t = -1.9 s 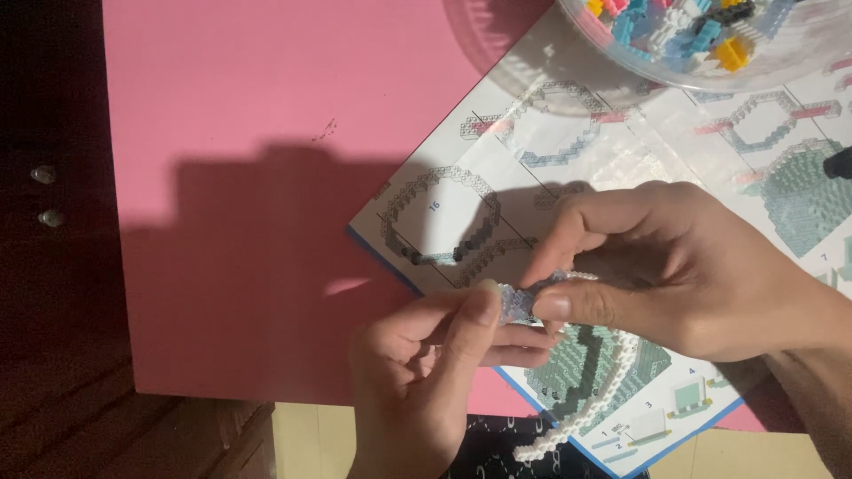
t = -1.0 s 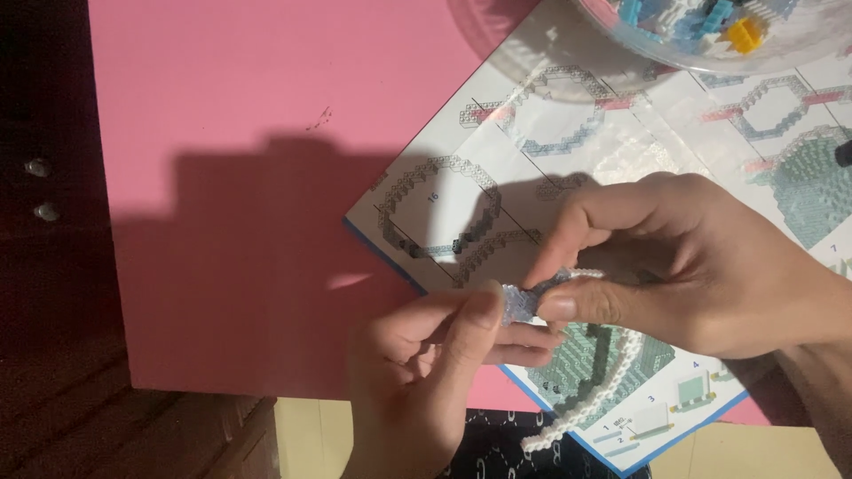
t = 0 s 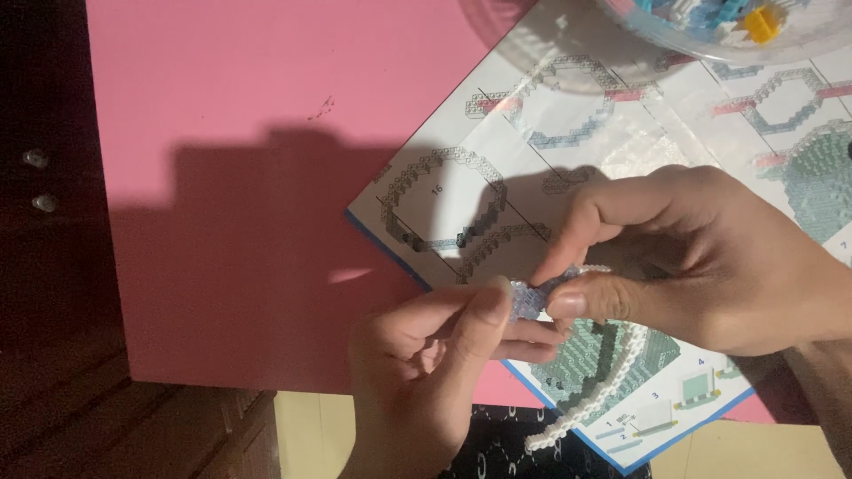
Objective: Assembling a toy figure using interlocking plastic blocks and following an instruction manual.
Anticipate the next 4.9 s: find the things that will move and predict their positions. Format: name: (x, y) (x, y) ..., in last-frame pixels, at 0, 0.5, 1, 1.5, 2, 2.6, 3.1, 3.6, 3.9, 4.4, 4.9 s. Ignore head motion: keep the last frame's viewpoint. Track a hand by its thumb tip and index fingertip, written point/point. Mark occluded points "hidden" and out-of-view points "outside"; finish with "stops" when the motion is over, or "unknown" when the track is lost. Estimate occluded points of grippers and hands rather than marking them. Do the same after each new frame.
white, blue and black block ring: (596, 335) (594, 334) (596, 342) (606, 353) (603, 345) (622, 309) (634, 296) stops
small black toy hammer: outside outside outside outside outside outside outside outside (755, 309) (659, 276) (676, 358)
left hand: (495, 305)/(534, 329) (496, 309)/(534, 317) (499, 313)/(535, 333) (503, 324)/(533, 337) (501, 318)/(532, 330) (498, 327)/(441, 259) (584, 388)/(540, 264) (591, 379)/(544, 254) (585, 366)/(546, 260) (579, 368)/(545, 259) (583, 352)/(473, 250)
right hand: (562, 310)/(557, 301) (567, 305)/(555, 290) (568, 310)/(558, 300) (560, 323)/(552, 307) (550, 311)/(545, 296) (606, 236)/(602, 224) outside outside (801, 330)/(835, 321) (720, 332)/(735, 301) (735, 388)/(732, 369)

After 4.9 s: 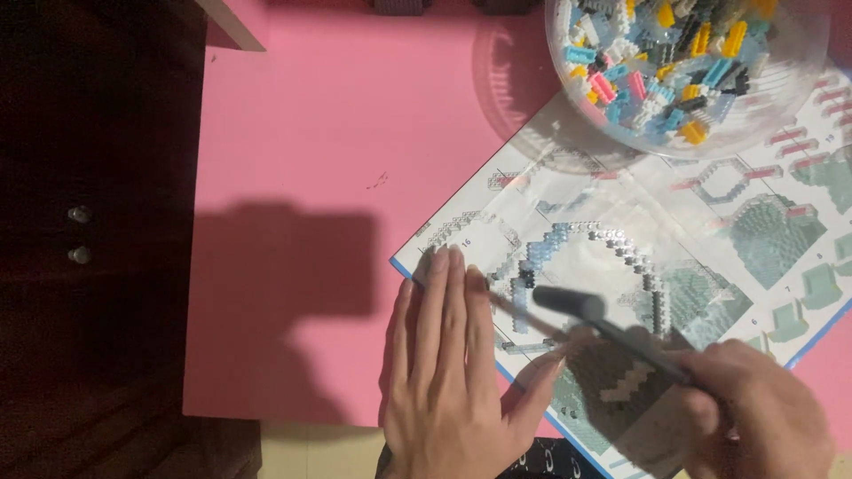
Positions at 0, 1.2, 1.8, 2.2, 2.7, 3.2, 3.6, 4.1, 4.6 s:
white, blue and black block ring: (590, 303) (584, 290) (534, 293) (553, 303) (543, 299) stops
small black toy hammer: (619, 335) (771, 290) stops
small translucent blue block section: hidden (464, 390) (458, 478) (574, 407) (581, 395) (591, 377) (604, 354) stops
left hand: (561, 351)/(476, 275) (513, 331)/(531, 316) (532, 369)/(525, 372) (529, 385)/(476, 301) (508, 372)/(491, 296) (508, 380)/(507, 327) (505, 382)/(501, 330) stops
right hand: (677, 381)/(676, 371) (502, 413)/(500, 392) outside outside (595, 405)/(579, 366) (560, 403)/(562, 364) (572, 401)/(567, 368) stops

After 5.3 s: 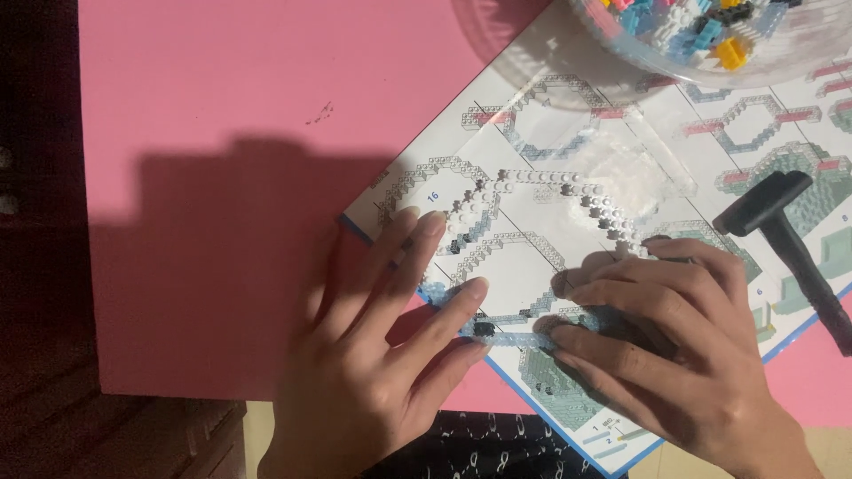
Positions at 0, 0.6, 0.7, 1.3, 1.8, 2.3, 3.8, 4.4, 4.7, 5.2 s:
white, blue and black block ring: (531, 258) (539, 273) (538, 271) (540, 277) (551, 297) (545, 294) (539, 298) (538, 309) (542, 309) (545, 284)
left hand: (485, 352)/(484, 293) (486, 359)/(486, 295) (501, 379)/(490, 294) (614, 246)/(632, 246) (592, 243)/(620, 223) (586, 241)/(617, 218) (592, 241)/(645, 228) (609, 226)/(630, 230) (603, 232)/(636, 237) (594, 219)/(591, 222)
right hand: (557, 369)/(548, 337) (606, 397)/(637, 347) (651, 367)/(675, 337) (607, 302)/(652, 272) (622, 287)/(646, 273) (624, 286)/(647, 274) (624, 289)/(646, 272) (627, 293)/(653, 278) (635, 289)/(657, 284) (780, 328)/(840, 314)

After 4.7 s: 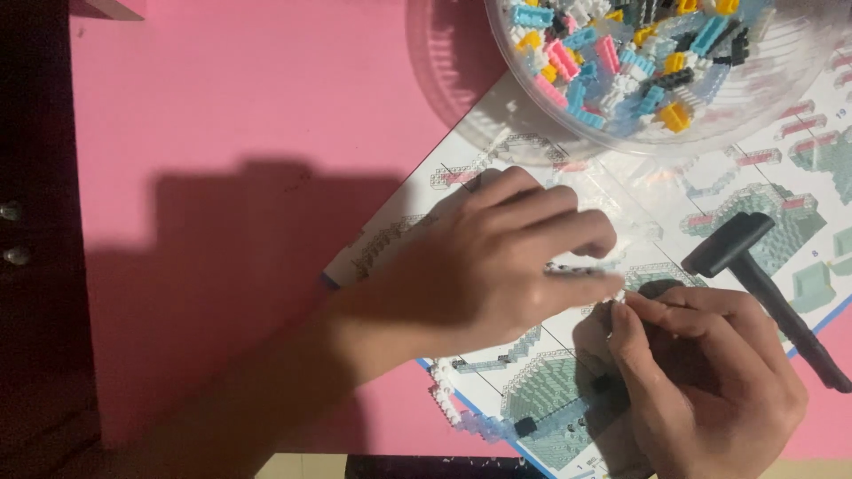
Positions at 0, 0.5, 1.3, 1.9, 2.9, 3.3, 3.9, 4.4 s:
white, blue and black block ring: (530, 351) (527, 333) (529, 317) (532, 332) (492, 321) (480, 319) (476, 317) (482, 312)
small black toy hammer: (764, 291) (765, 295) (752, 354) (838, 312) outside stops
left hand: (579, 277)/(609, 281) (566, 268)/(565, 271) (567, 270)/(579, 264) (587, 280)/(596, 240) (471, 408)/(382, 275) (479, 423)/(394, 284) (496, 404)/(402, 260) (514, 412)/(403, 249)
right hand: (619, 324)/(640, 319) (763, 354)/(817, 339) (786, 415)/(758, 400) outside (523, 441)/(597, 293) (525, 440)/(575, 297) (486, 422)/(522, 261) (526, 399)/(571, 257)

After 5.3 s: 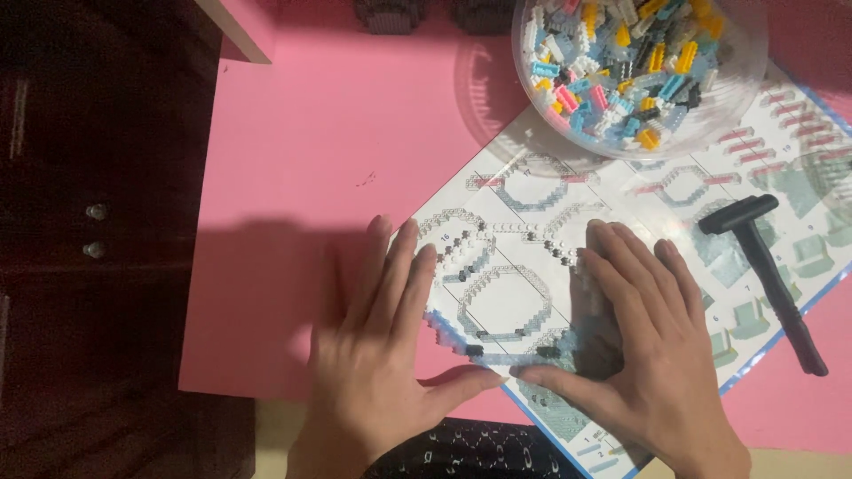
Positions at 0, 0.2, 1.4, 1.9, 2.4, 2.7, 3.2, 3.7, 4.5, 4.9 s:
white, blue and black block ring: (507, 294) (513, 301) (516, 291) (511, 291) (504, 293) (508, 292) (501, 302) (506, 295) (499, 309) (499, 312)
left hand: (504, 375)/(426, 249) (500, 380)/(432, 255) (490, 367)/(444, 252) (509, 444)/(486, 350) (499, 437)/(482, 355) (503, 425)/(468, 340) (503, 390)/(481, 350) (487, 394)/(453, 336) (488, 404)/(412, 298) (466, 387)/(418, 292)
right hand: (516, 384)/(580, 255) (519, 391)/(590, 266) (519, 388)/(594, 260) (543, 447)/(551, 361) (535, 430)/(542, 347) (542, 396)/(560, 333) (542, 398)/(542, 368) (540, 415)/(526, 357) (566, 430)/(566, 403) (505, 418)/(491, 396)

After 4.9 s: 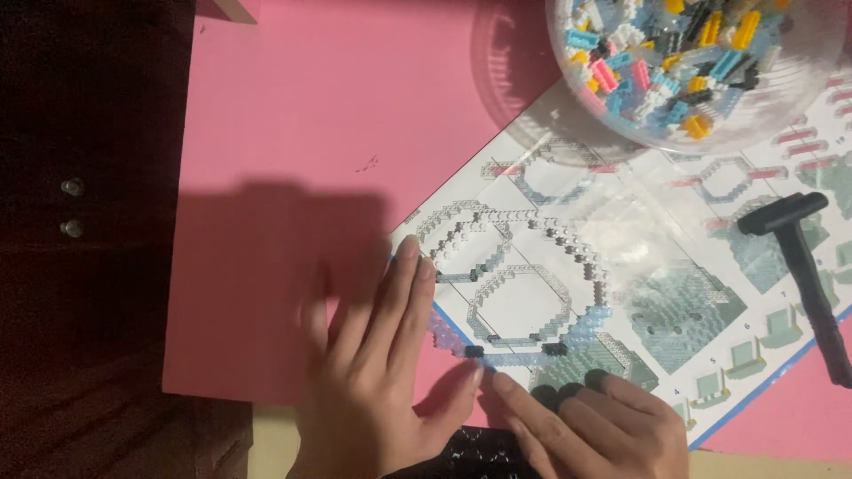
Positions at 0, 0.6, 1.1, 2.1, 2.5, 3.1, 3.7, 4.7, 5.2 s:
left hand: (475, 367)/(425, 264) (465, 358)/(423, 268) (436, 350)/(422, 272) (471, 360)/(427, 265) (463, 361)/(427, 262) (485, 365)/(427, 265) (487, 366)/(427, 266) (493, 375)/(425, 266) (478, 375)/(425, 271)
right hand: (515, 397)/(501, 375) (567, 393)/(561, 371) (526, 384)/(517, 371) (571, 381)/(564, 362) (579, 384)/(573, 362) (588, 389)/(585, 368) (577, 389)/(570, 367) (539, 418)/(525, 387) (491, 392)/(471, 360)

